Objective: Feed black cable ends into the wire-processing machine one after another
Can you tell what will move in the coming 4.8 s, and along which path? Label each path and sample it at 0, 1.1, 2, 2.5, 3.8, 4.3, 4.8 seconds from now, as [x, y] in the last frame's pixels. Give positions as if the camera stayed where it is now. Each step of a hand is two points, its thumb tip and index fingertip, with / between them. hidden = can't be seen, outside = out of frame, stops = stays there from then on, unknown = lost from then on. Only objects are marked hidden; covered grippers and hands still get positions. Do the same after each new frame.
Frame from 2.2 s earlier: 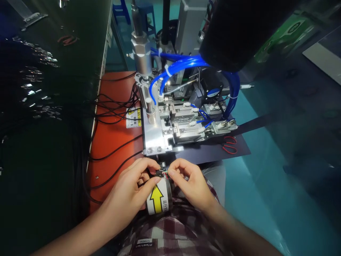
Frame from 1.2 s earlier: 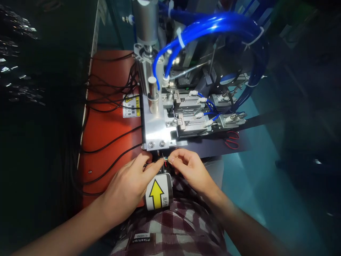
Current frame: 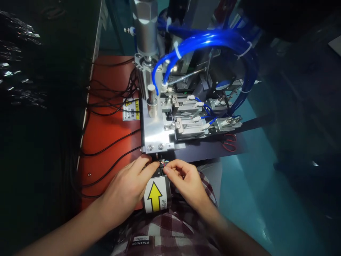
black cable with stripped end: [161, 164] [159, 163] [159, 163] [158, 163] [149, 162] [122, 151] [122, 151]
left hand: [153, 175]/[162, 167] [150, 172]/[160, 164] [141, 179]/[157, 163] [141, 180]/[155, 165] [133, 191]/[137, 169] [131, 191]/[135, 168] [83, 231]/[109, 213]
right hand: [166, 167]/[167, 173] [162, 159]/[164, 163] [169, 158]/[168, 165] [165, 158]/[168, 166] [165, 158]/[167, 164] [182, 159]/[176, 167] [191, 166]/[186, 173]

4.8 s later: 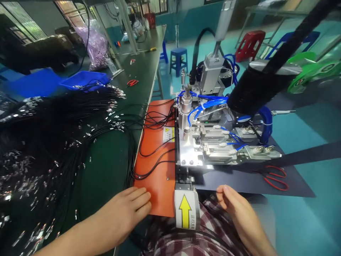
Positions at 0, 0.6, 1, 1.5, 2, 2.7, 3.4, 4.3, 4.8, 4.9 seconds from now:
black cable with stripped end: hidden [144, 183] [179, 194] [194, 193] [194, 185] [193, 186] [192, 187] stops
left hand: [140, 209]/[154, 204] [138, 179]/[147, 181] [169, 193]/[177, 184] [198, 195]/[201, 204] [195, 189]/[202, 193] [192, 188]/[196, 192] [194, 181]/[189, 186] [194, 184]/[191, 189] stops
right hand: [222, 185]/[217, 192] [207, 195]/[205, 197] [192, 194]/[193, 192] [203, 188]/[201, 188] [202, 181]/[201, 186] [195, 189]/[197, 191] [193, 190]/[194, 197] [197, 185]/[197, 188] [197, 188]/[198, 194] [197, 190]/[197, 196]

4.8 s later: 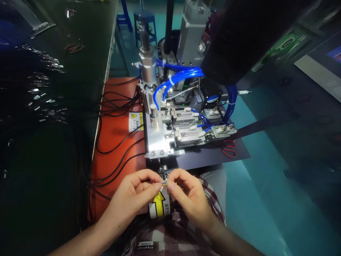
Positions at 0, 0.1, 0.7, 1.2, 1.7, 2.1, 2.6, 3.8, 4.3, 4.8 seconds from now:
black cable with stripped end: [162, 184] [162, 184] [163, 185] [166, 195] [164, 188] [164, 187] [163, 188] [163, 187] [164, 187] [165, 170]
left hand: [164, 181]/[162, 186] [164, 181]/[161, 187] [166, 183]/[162, 190] [167, 195]/[163, 199] [166, 185]/[162, 191] [167, 186]/[162, 194] [167, 186]/[161, 193] [167, 187]/[163, 195] [167, 187]/[163, 196] [154, 177]/[165, 170]
right hand: [167, 183]/[169, 189] [168, 185]/[168, 191] [166, 186]/[169, 189] [169, 191]/[170, 193] [167, 184]/[170, 190] [170, 182]/[171, 189] [167, 184]/[166, 192] [166, 184]/[167, 190] [166, 185]/[168, 192] [171, 166]/[172, 172]

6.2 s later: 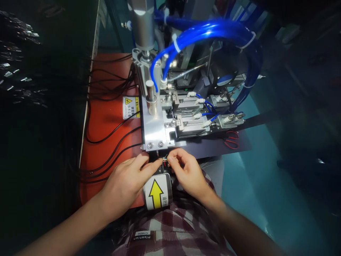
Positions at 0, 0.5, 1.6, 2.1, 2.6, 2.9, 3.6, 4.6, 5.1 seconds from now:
black cable with stripped end: [163, 161] [163, 161] [160, 161] [160, 159] [160, 159] [159, 159] [159, 159] [122, 146] [122, 146]
left hand: [150, 169]/[161, 160] [150, 170]/[162, 160] [148, 170]/[157, 162] [147, 169]/[156, 163] [144, 172]/[157, 163] [146, 174]/[157, 163] [148, 173]/[157, 163] [128, 189]/[134, 168] unknown
right hand: [169, 157]/[169, 163] [169, 156]/[169, 162] [170, 164]/[168, 170] [168, 156]/[167, 158] [166, 154]/[167, 160] [164, 155]/[167, 160] [166, 153]/[166, 164] [189, 154]/[182, 161] [199, 161]/[193, 166]

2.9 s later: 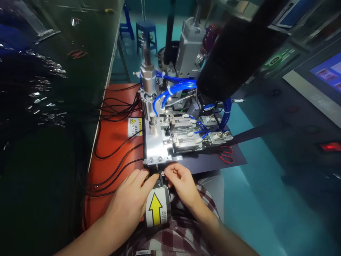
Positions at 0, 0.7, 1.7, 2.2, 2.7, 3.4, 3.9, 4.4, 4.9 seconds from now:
black cable with stripped end: [160, 174] [160, 173] [127, 161] stops
black cable with stripped end: hidden hidden hidden hidden [108, 200] [160, 206] [164, 190] [162, 189] [163, 187]
left hand: [148, 187]/[158, 176] [150, 186]/[159, 177] [131, 203]/[138, 182] unknown
right hand: [165, 169]/[167, 174] [166, 167]/[166, 177] [187, 168]/[181, 175] [195, 174]/[191, 180] [194, 178]/[190, 184] [171, 206]/[172, 208] [173, 188]/[171, 195] [164, 192]/[166, 200] [168, 187]/[169, 191]

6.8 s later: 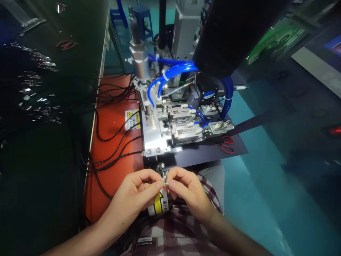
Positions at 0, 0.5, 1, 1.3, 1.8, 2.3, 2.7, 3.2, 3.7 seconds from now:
black cable with stripped end: [163, 185] [162, 182] [162, 182] [160, 174] [160, 167] [161, 166] [161, 166] [162, 166] [159, 165]
left hand: [165, 181]/[163, 189] [163, 178]/[162, 187] [165, 185]/[168, 188] [159, 177]/[160, 174] [151, 175]/[162, 167] [152, 175]/[163, 167] [151, 176]/[161, 167] [152, 176]/[162, 167] [151, 176]/[159, 172]
right hand: [167, 181]/[170, 188] [166, 181]/[165, 182] [165, 181]/[170, 188] [166, 175]/[169, 181] [165, 163]/[168, 168] [166, 163]/[168, 168] [166, 163]/[168, 169] [167, 162]/[168, 166] [161, 162]/[163, 166]

